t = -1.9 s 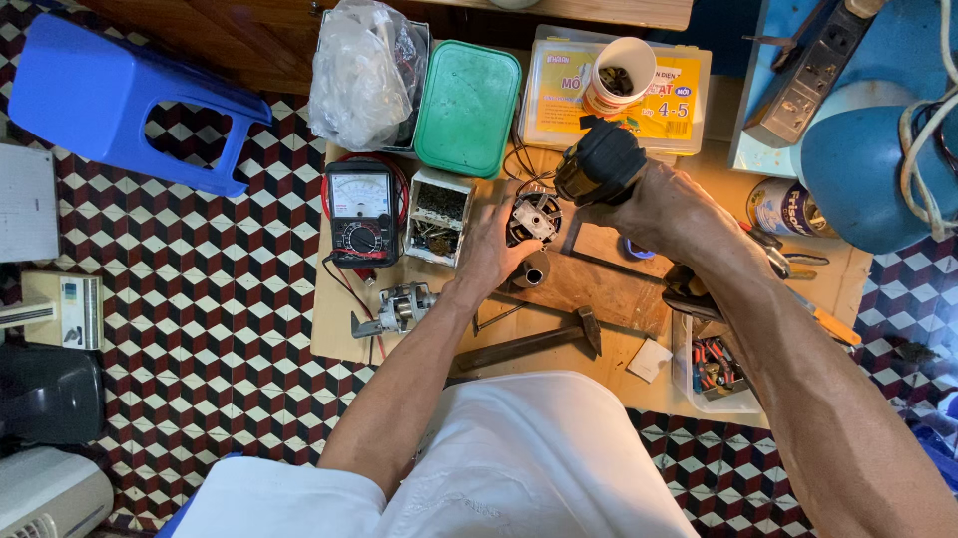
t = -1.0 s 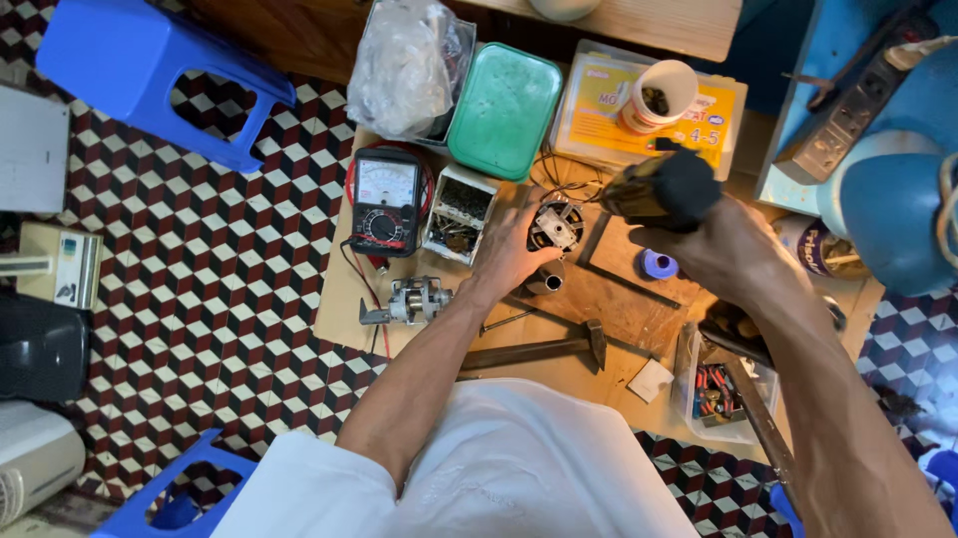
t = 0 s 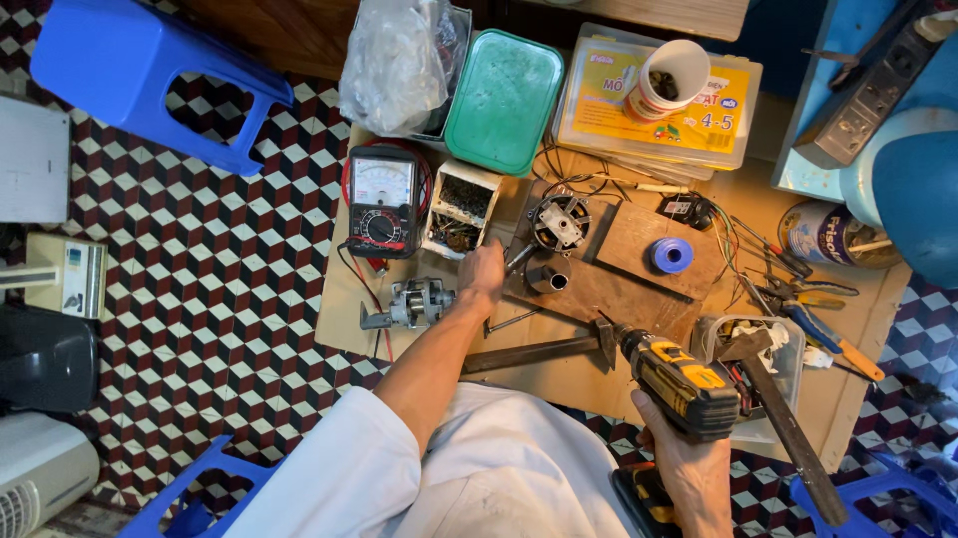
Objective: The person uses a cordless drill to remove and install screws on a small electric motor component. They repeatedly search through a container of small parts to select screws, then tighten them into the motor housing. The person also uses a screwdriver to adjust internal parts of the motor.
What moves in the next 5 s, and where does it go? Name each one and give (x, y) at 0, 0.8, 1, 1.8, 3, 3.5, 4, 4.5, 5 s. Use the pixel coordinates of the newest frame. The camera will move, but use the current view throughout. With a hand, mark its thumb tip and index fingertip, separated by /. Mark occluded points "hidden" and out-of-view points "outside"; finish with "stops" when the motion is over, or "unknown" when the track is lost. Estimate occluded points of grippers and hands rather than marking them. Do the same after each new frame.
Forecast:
yellow and black cordless drill: (681, 386) (712, 295) (703, 283) (685, 288) (674, 291) (658, 282) (645, 278) (632, 273) (617, 277)
left hand: (493, 251)/(492, 254) (504, 212)/(505, 200) (500, 193)/(507, 186) (511, 199)/(513, 204) (554, 245)/(572, 239) (555, 245)/(575, 241) (549, 250)/(576, 245) (547, 247)/(578, 243) (542, 258)/(548, 184)
right hand: (638, 396)/(651, 392) (670, 318)/(669, 296) (669, 300)/(659, 277) (650, 308)/(648, 283) (626, 331)/(647, 314) (615, 319)/(633, 307) (605, 316)/(627, 307) (594, 311)/(623, 303) (582, 313)/(602, 290)

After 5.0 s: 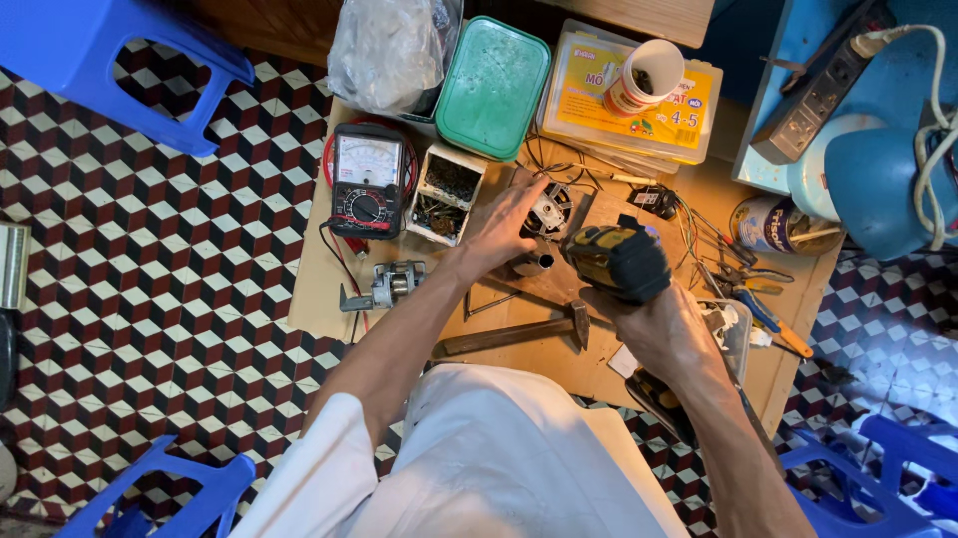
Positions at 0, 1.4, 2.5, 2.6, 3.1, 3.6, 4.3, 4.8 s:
left hand: (534, 246)/(543, 173) (553, 250)/(545, 169) (548, 249)/(540, 168) stops
right hand: (584, 294)/(600, 273) (581, 291)/(596, 276) (581, 288)/(590, 269) (579, 285)/(588, 261) (577, 285)/(587, 280) (576, 288)/(584, 273) (571, 284)/(581, 259) (570, 282)/(582, 265)

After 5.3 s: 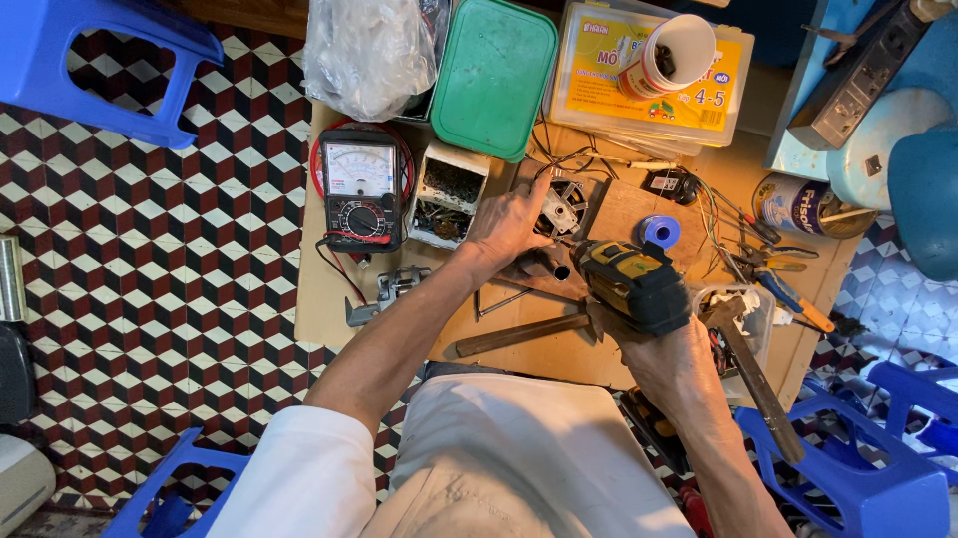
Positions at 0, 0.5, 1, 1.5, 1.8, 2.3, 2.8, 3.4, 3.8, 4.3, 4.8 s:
yellow and black cordless drill: (633, 284) (630, 284) (631, 282) (631, 281) (630, 280) (631, 281) (630, 280) (616, 281) (667, 310) (832, 458) (811, 408)
left hand: (553, 245)/(546, 168) (557, 246)/(547, 171) (554, 228)/(545, 174) (552, 246)/(547, 174) (555, 248)/(546, 172) (556, 245)/(546, 172) (549, 242)/(546, 171) (535, 234)/(551, 173) (545, 240)/(538, 165) (541, 229)/(529, 168) (676, 332)/(671, 311)
right hand: (593, 312)/(602, 291) (590, 308)/(600, 286) (588, 306)/(599, 281) (589, 310)/(599, 286) (590, 304)/(598, 272) (591, 308)/(602, 283) (586, 302)/(597, 269) (590, 311)/(613, 284) (638, 338)/(650, 305) (780, 447)/(791, 437) (783, 421)/(776, 406)

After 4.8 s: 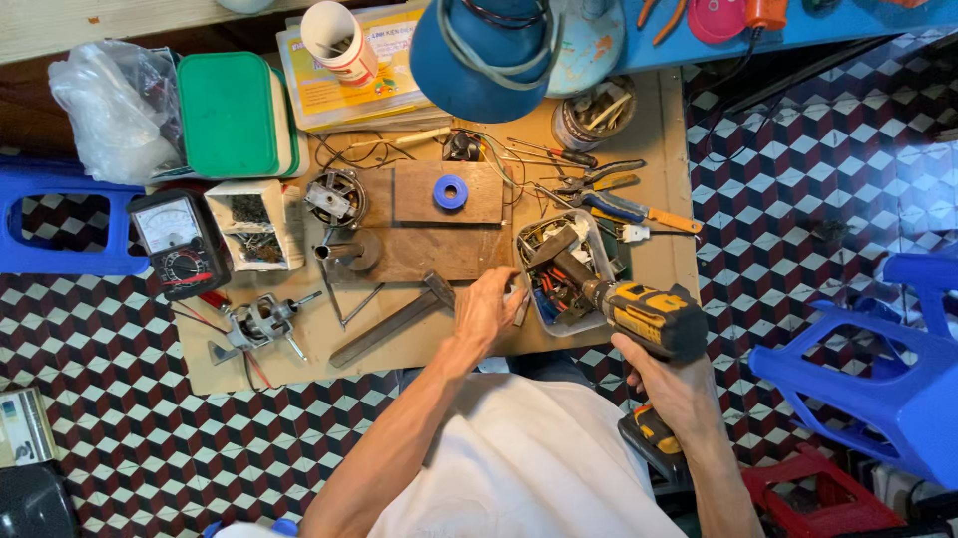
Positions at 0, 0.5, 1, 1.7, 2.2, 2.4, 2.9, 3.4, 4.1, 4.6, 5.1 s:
yellow and black cordless drill: (651, 318) (750, 322) (746, 331) (730, 343) (737, 365) (733, 367) (724, 357) (728, 359) (718, 356) (715, 353) (707, 348)
hammer with brown wooden handle: (575, 269) (603, 303) (491, 261) (494, 220) stops
crumpled white rag: (575, 235) (575, 235) (575, 235) (575, 235) (560, 258) hidden hidden hidden hidden hidden hidden
left hand: (525, 289)/(517, 270) (533, 274)/(525, 273) (409, 291)/(401, 297) (508, 297)/(503, 293) (546, 269)/(555, 259) (561, 274)/(549, 266) (553, 281)/(551, 275) (561, 280)/(564, 270) (567, 278)/(558, 273) (564, 285)/(563, 271) (568, 298)/(563, 275)
right hand: (619, 340)/(626, 329) (704, 339)/(709, 321) (702, 344)/(707, 326) (688, 356)/(693, 340) (696, 370)/(702, 356) (693, 374)/(699, 358) (680, 366)/(687, 351) (682, 365)/(689, 351) (675, 367)/(677, 356) (673, 366)/(674, 352) (664, 361)/(667, 348)

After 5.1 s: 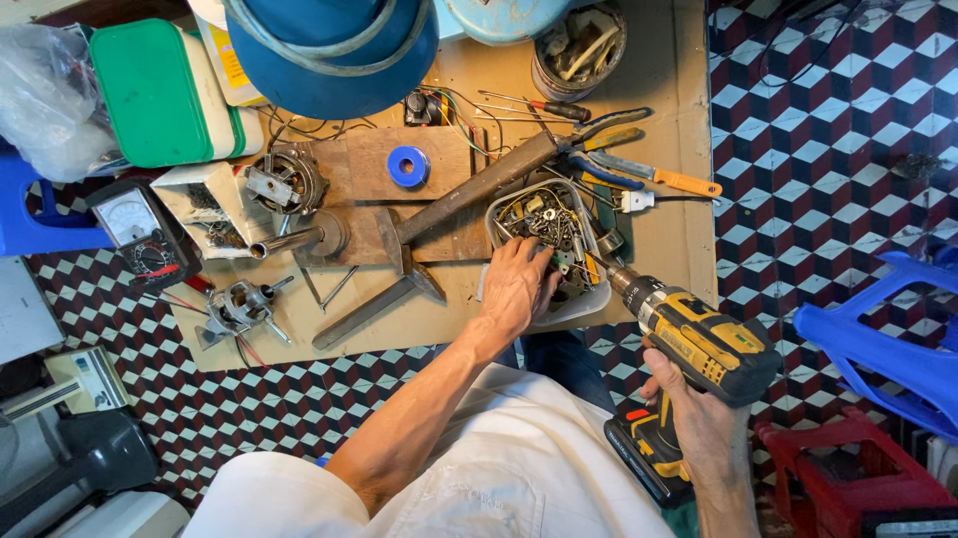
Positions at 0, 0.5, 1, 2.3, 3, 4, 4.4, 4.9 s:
yellow and black cordless drill: (705, 342) (700, 342) (703, 349) (708, 356) (732, 381) outside (875, 180) (862, 164)
red-handled pliers: (564, 244) (564, 244) (564, 244) (564, 244) (564, 244) (621, 181) (633, 175) (633, 175)
left hand: (554, 276)/(549, 250) (536, 297)/(536, 257) (533, 277)/(536, 261) (554, 236)/(566, 220) (534, 245)/(521, 236) (605, 195)/(599, 184) (570, 227)/(525, 223) (592, 221)/(545, 211)
right hand: (649, 358)/(658, 340) (646, 359)/(656, 339) (650, 364)/(658, 343) (648, 368)/(659, 348) (670, 384)/(689, 355) (869, 278)/(874, 239) (820, 235)/(806, 203) (810, 222)/(799, 191)

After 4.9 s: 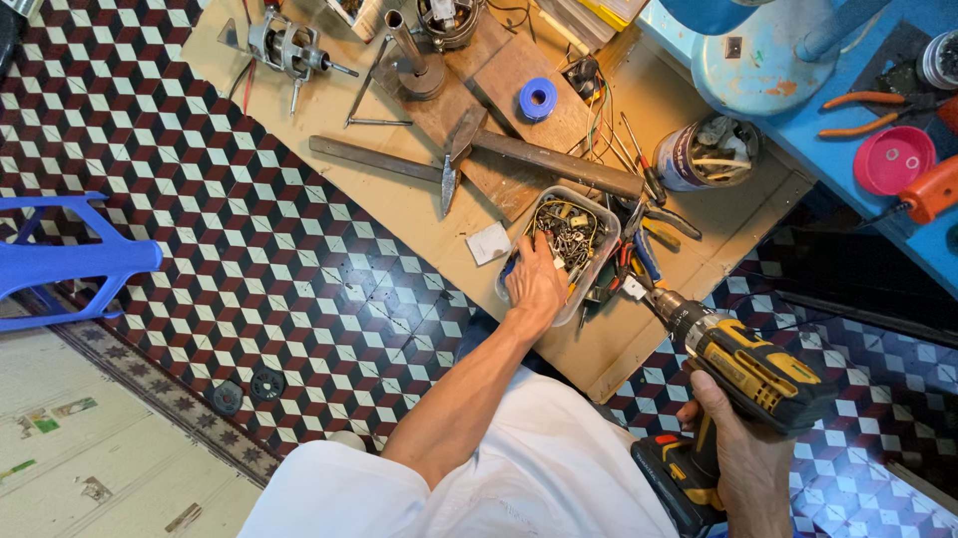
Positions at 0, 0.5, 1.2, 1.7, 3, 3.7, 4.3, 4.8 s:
yellow and black cordless drill: (754, 371) (766, 364) (764, 372) (766, 368) (761, 355) (742, 343) (598, 206) (421, 91)
left hand: (559, 271)/(540, 233) (571, 238)/(569, 221) (570, 232)/(562, 226) (578, 239)/(580, 229) (581, 251)/(584, 239) (536, 257)/(534, 231) (326, 77)/(346, 81) (363, 22)/(373, 29)
right hand: (699, 378)/(707, 358) (708, 370)/(722, 353) (709, 374)/(717, 355) (708, 372)/(716, 355) (701, 369)/(701, 354) (679, 349)/(686, 317) (502, 200)/(528, 172) (363, 108)/(398, 106)

